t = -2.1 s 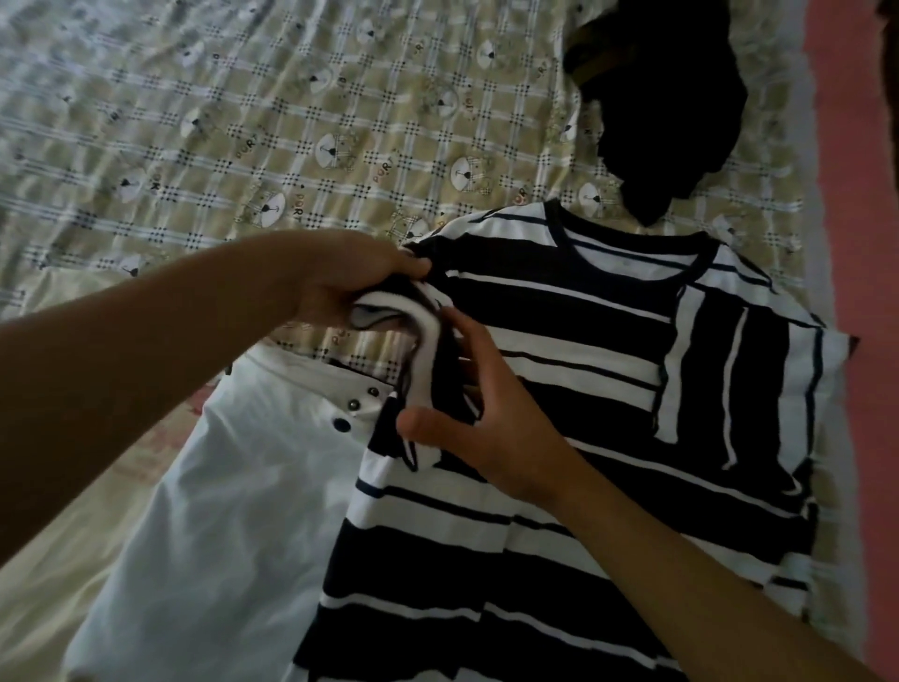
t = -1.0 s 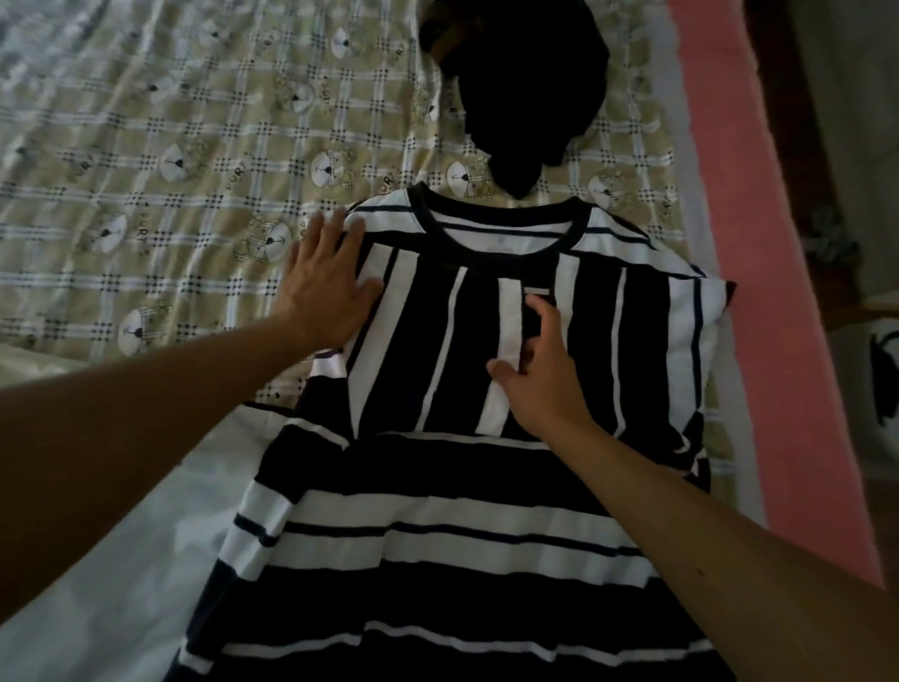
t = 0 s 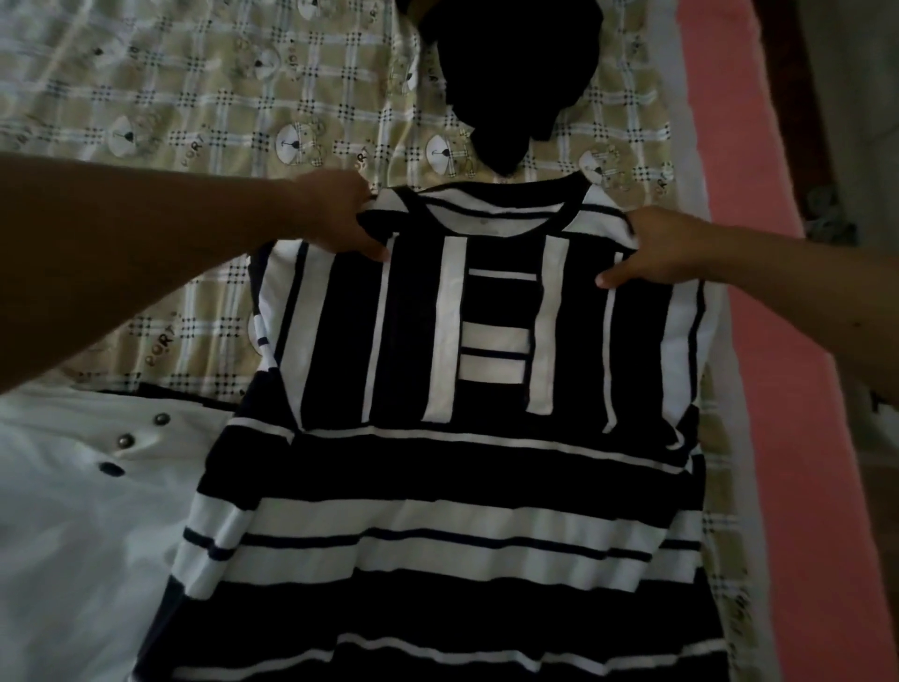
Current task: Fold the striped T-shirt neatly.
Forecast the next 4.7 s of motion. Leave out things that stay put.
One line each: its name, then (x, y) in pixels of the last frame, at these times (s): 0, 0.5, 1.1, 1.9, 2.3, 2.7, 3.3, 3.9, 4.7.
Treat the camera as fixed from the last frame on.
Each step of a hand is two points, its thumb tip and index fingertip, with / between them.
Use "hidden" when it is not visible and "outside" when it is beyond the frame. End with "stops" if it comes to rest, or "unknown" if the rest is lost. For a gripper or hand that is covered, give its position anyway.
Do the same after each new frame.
black and white striped T-shirt: (471, 457) (494, 343) (479, 517) (483, 482) (503, 303) (498, 300) (479, 300) (485, 312) (462, 318)
right hand: (593, 286)/(613, 249) (741, 28)/outside outside (710, 395)/(705, 384) (697, 213)/(740, 195) (670, 325)/(695, 307) (668, 470)/(665, 424) (774, 493)/(787, 507) (695, 234)/(743, 161)

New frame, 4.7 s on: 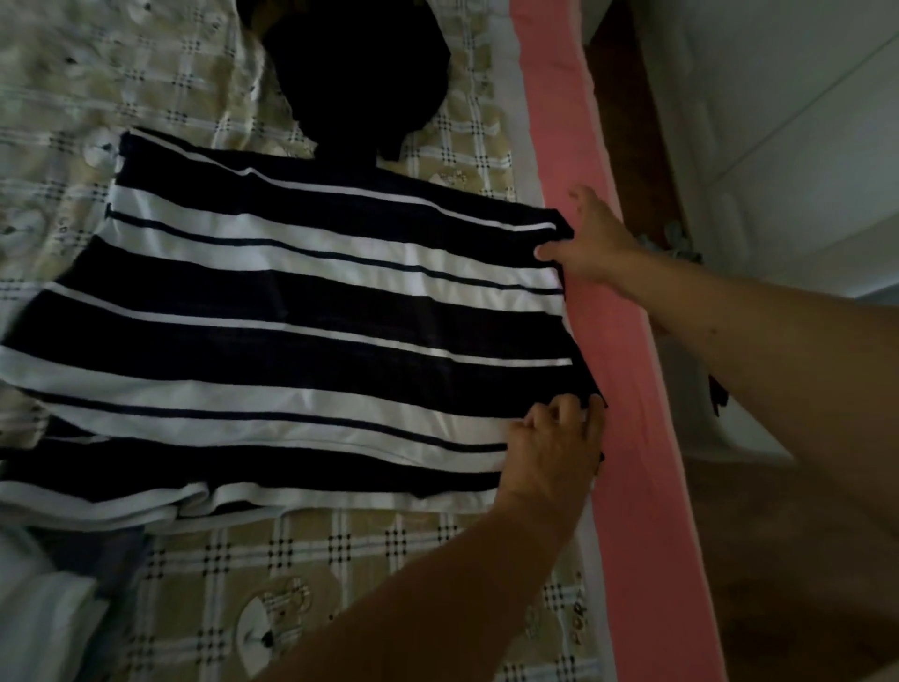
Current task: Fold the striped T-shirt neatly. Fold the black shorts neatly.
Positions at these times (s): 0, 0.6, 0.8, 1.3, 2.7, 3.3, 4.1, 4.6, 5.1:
black and white striped T-shirt: (309, 337) (327, 313) (213, 305) (249, 343) (373, 663) (392, 528) stops
black shorts with brown waistband: (351, 70) (351, 70) (351, 70) (351, 70) (351, 70) (351, 70) (319, 230) (288, 140) hidden
left hand: (578, 453)/(594, 380) (436, 373)/(445, 347) (138, 373)/(99, 321) (133, 364)/(116, 312) (389, 511)/(381, 420) (351, 318)/(329, 247) (234, 183)/(284, 208) (338, 133)/outside unknown
right hand: (530, 252)/(567, 187) (479, 167)/(485, 172) (267, 34)/(276, 42) (251, 310)/(288, 254) (398, 510)/(437, 433) (371, 229)/(375, 176) (393, 379)/(383, 333) outside unknown

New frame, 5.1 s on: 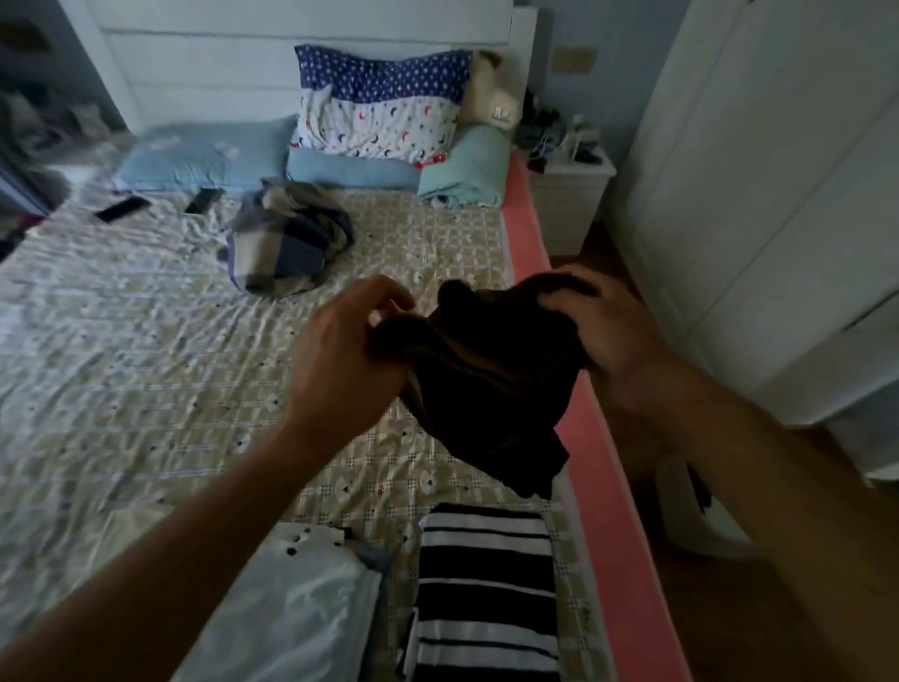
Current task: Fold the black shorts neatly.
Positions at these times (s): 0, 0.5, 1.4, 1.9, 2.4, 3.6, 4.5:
black shorts with brown waistband: (489, 377) (396, 321) (441, 364) (599, 586) (480, 503) (470, 400) (468, 446)
left hand: (408, 332)/(414, 292) outside outside (700, 323)/(616, 250) (465, 325)/(552, 171) (427, 424)/(433, 403) (446, 447)/(435, 427)
right hand: (535, 294)/(527, 291) (684, 130)/(666, 138) (688, 248)/(676, 239) (626, 161)/(576, 228) (677, 436)/(663, 233) (504, 437)/(500, 412) (484, 447)/(504, 408)

